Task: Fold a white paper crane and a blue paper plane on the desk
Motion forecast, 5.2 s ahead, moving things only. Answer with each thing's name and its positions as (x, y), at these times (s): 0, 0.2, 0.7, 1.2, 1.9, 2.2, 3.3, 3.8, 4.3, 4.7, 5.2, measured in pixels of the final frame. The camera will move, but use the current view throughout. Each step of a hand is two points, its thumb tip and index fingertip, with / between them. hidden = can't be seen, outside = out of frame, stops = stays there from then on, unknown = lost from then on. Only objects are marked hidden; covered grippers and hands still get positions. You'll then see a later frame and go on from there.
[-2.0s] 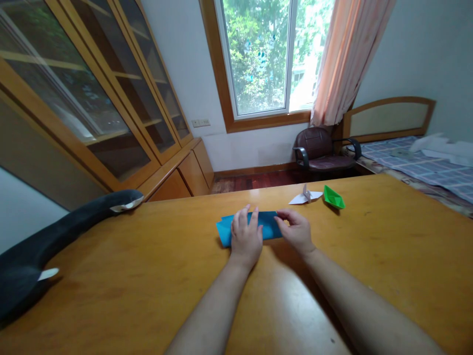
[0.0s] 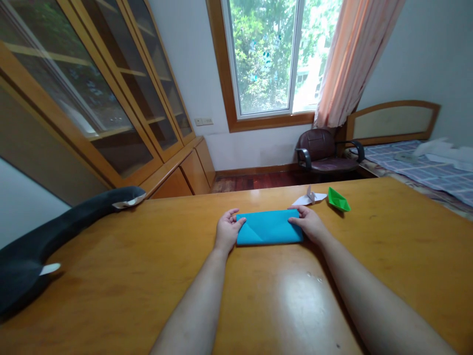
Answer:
blue sheet of paper: (269, 228) (269, 227) (270, 227) (271, 228) (271, 229) (271, 230) (279, 242) (275, 232) stops
left hand: (247, 217)/(239, 210) (246, 216)/(240, 211) (246, 217)/(240, 212) (246, 218)/(241, 215) (247, 220)/(244, 217) (247, 220)/(244, 217) (259, 224)/(257, 221) (252, 217)/(248, 215) stops
right hand: (288, 219)/(288, 210) (288, 219)/(288, 210) (289, 217)/(288, 208) (290, 214)/(290, 211) (291, 213)/(293, 212) (290, 213)/(293, 213) (260, 224)/(256, 222) (261, 214)/(256, 215) (261, 212)/(255, 213) (256, 212)/(252, 213) (256, 212)/(251, 212)

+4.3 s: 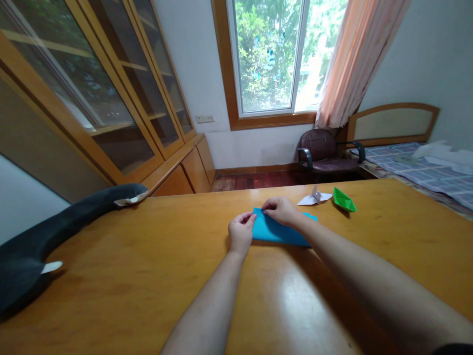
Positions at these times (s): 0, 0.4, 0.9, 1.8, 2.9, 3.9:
blue sheet of paper: (281, 232) (284, 235) (283, 235) (284, 235) (286, 236) (292, 239)
left hand: (256, 215)/(254, 214) (259, 216)/(257, 215) (258, 215)/(257, 214) (259, 216)/(259, 215) (261, 217)/(259, 214) (271, 247)/(274, 236)

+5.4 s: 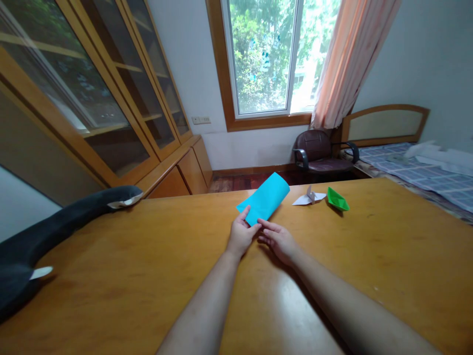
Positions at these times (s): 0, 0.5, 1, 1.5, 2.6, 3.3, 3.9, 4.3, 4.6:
blue sheet of paper: (265, 199) (266, 202) (265, 210) (263, 220) (243, 241) (263, 230) (263, 230) (259, 225) (257, 222)
left hand: (264, 223)/(249, 205) (261, 226)/(248, 206) (253, 230)/(245, 208) (239, 220)/(238, 211) (266, 224)/(267, 217) (260, 229)/(260, 222) (258, 230)/(258, 222) (256, 228)/(254, 219) (254, 227)/(250, 217)
right hand: (261, 232)/(258, 221) (275, 220)/(273, 209) (298, 204)/(298, 199) (285, 215)/(285, 214) (269, 222)/(268, 230) (282, 216)/(280, 222) (282, 216)/(281, 218) (265, 238)/(262, 241) (262, 245)/(257, 241)

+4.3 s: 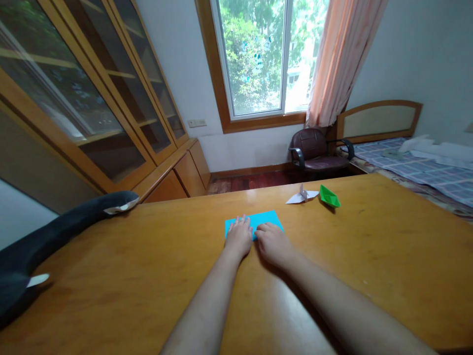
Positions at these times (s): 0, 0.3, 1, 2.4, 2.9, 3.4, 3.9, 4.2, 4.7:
blue sheet of paper: (254, 225) (252, 222) (251, 222) (249, 224) (252, 223) (253, 223) (260, 219) (263, 223) (266, 230)
left hand: (251, 228)/(249, 220) (250, 227)/(246, 217) (257, 230)/(245, 216) (229, 223)/(220, 209) (225, 216)/(217, 208) (235, 218)/(221, 208) (239, 220)/(236, 213) (248, 225)/(248, 223) (259, 248)/(259, 230)
right hand: (259, 238)/(257, 241) (257, 244)/(252, 241) (283, 227)/(280, 225) (262, 233)/(261, 219) (266, 236)/(264, 223) (268, 237)/(266, 226) (283, 217)/(285, 202) (287, 212)/(290, 201) (284, 219)/(280, 213)

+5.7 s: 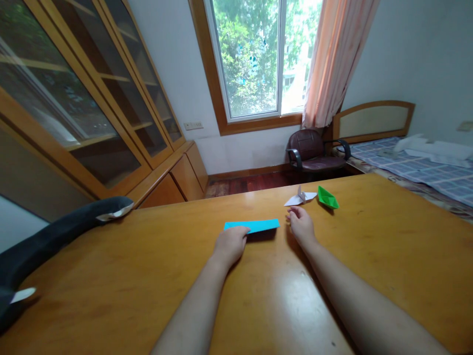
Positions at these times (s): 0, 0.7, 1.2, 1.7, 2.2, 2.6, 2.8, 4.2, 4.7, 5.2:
blue sheet of paper: (252, 227) (249, 216) (267, 208) (273, 219) (267, 209) (255, 205) (254, 208) (257, 221) stops
left hand: (246, 235)/(253, 233) (247, 219)/(247, 217) (264, 241)/(253, 215) (267, 236)/(264, 227) (256, 224)/(255, 230) (244, 219)/(240, 220) (242, 218)/(239, 219) (268, 252)/(265, 228) (266, 253)/(263, 229) (264, 253)/(260, 228)

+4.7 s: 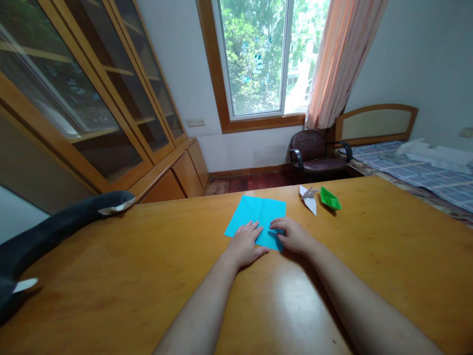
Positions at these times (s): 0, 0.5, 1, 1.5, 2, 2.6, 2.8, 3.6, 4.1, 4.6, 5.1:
left hand: (268, 251)/(265, 228) (265, 251)/(261, 226) (265, 249)/(260, 226) (267, 251)/(265, 231) (273, 249)/(273, 241) (274, 246)/(273, 241) (271, 246)/(274, 246) (276, 248)/(273, 237) (276, 250)/(274, 237) (276, 250)/(273, 236) (277, 252)/(270, 236)
right hand: (279, 234)/(268, 231) (282, 236)/(266, 229) (277, 236)/(266, 233) (278, 237)/(271, 240) (277, 228)/(282, 236) (277, 226)/(280, 230) (276, 226)/(278, 229) (274, 226)/(273, 225) stops

